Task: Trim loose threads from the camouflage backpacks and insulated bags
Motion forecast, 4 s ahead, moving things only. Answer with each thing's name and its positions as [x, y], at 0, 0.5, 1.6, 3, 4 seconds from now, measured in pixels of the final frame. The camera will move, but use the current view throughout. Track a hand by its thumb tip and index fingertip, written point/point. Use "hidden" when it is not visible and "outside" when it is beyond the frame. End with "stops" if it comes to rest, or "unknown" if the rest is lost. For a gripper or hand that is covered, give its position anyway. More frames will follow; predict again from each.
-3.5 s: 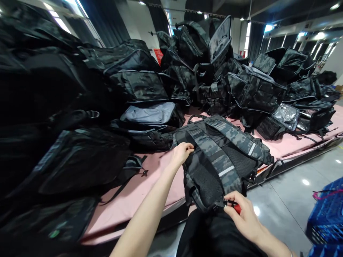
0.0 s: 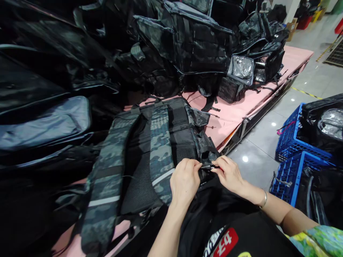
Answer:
camouflage backpack: [150, 161] [145, 163] [143, 161] [139, 167] [139, 166]
red-handled thread snips: [211, 167] [223, 165] [221, 158] [205, 190] [205, 190]
left hand: [198, 164]/[198, 168] [199, 161]/[199, 163] [153, 214]/[160, 210] [179, 204]/[183, 197] [180, 203]/[183, 197]
right hand: [214, 169]/[212, 167] [218, 164]/[218, 161] [218, 149]/[218, 145] [200, 196]/[198, 189] [200, 196]/[198, 191]

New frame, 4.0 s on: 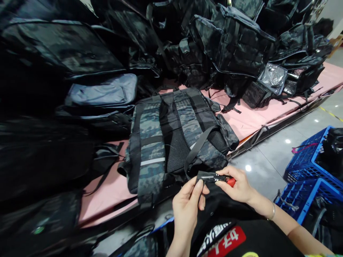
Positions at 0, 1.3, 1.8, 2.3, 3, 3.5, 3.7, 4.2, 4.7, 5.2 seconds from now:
camouflage backpack: [176, 140] [176, 140] [178, 138] [186, 129] [183, 130] [180, 129] [181, 130] [182, 132] [165, 138] [162, 141]
red-handled thread snips: [223, 179] [221, 177] [221, 177] [244, 159] [232, 147] [236, 149] [235, 150] [240, 161] [219, 165] [232, 187]
left hand: [201, 182]/[202, 179] [206, 183]/[205, 184] [207, 183]/[204, 182] [180, 143]/[172, 128] [218, 140]/[220, 136] [220, 145]/[223, 141] [220, 145]/[223, 141] [206, 159]/[214, 150] [196, 178]/[195, 173] [209, 181]/[206, 176]
right hand: [218, 182]/[217, 177] [217, 183]/[215, 174] [218, 181]/[216, 176] [242, 146]/[240, 147] [231, 146]/[231, 143] [234, 147]/[232, 147] [234, 147]/[233, 147] [240, 147]/[237, 144] [213, 167]/[215, 166] [224, 172]/[219, 176]

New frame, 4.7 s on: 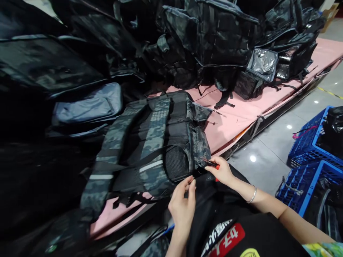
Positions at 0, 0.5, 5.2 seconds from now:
camouflage backpack: [150, 146] [148, 149] [193, 143]
red-handled thread snips: [213, 165] [229, 185] [244, 164]
left hand: [189, 183]/[188, 177] [205, 182]/[202, 176] [202, 188]/[204, 181]
right hand: [206, 168]/[209, 166] [219, 172]/[215, 175] [237, 155]/[238, 154]

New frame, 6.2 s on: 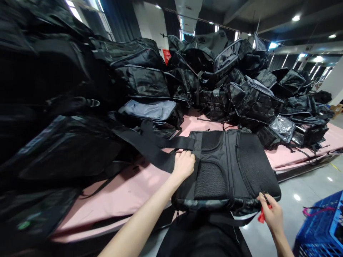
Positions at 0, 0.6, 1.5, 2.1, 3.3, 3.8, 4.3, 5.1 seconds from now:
camouflage backpack: [225, 170] [227, 178] [223, 177] [226, 174] [200, 163] [198, 160] stops
red-handled thread snips: [264, 210] [239, 194] [207, 188] [223, 185] [227, 186] [217, 183] [217, 180] [220, 182]
left hand: [194, 160]/[193, 162] [189, 178]/[189, 183] [189, 183]/[188, 188] [159, 215]/[150, 213] [143, 188]/[145, 201] [159, 179]/[164, 167] [175, 162]/[175, 157] [191, 159]/[189, 163]
right hand: [261, 196]/[259, 199] [235, 186]/[235, 181] [201, 190]/[202, 188] [216, 183]/[217, 181] [220, 184]/[221, 176] [210, 179]/[211, 174] [211, 178]/[212, 174] [213, 177]/[214, 173]

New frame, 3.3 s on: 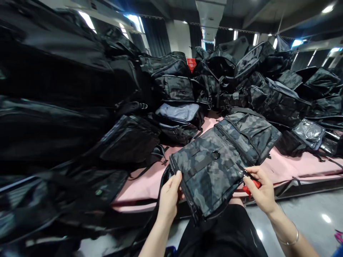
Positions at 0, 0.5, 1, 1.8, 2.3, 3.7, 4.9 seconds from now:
red-handled thread snips: [251, 181] [241, 177] [241, 175] [244, 177] [243, 178] [227, 170] [257, 175]
left hand: [182, 173]/[182, 184] [196, 166]/[199, 158] [207, 154]/[206, 150] [218, 153]/[216, 157] [211, 160]/[212, 156] [211, 157]/[209, 162] [224, 197]/[227, 176]
right hand: [245, 178]/[245, 172] [235, 173]/[236, 169] [236, 172]/[237, 169] [238, 172]/[238, 169] [237, 172]/[238, 170] [225, 170]/[227, 169] [256, 171]/[252, 165]

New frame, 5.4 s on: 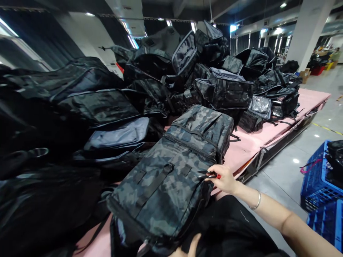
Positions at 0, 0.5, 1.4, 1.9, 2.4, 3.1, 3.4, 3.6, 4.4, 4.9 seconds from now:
camouflage backpack: [177, 164] [212, 194] [219, 186] [215, 188] [216, 189] [216, 189] [216, 189] [216, 189] [217, 185] [206, 174]
red-handled thread snips: [213, 176] [191, 155] [191, 152] [189, 188] [196, 193] [200, 203] [200, 202] [201, 193] [241, 194] [251, 200]
right hand: [205, 179]/[207, 178] [185, 157]/[188, 158] [188, 154]/[190, 152] [184, 194]/[182, 186] [186, 189]/[188, 189] [184, 199]/[190, 199] [186, 197]/[191, 197] [192, 179]/[194, 183] [238, 177]/[234, 180] [243, 200]/[243, 192]

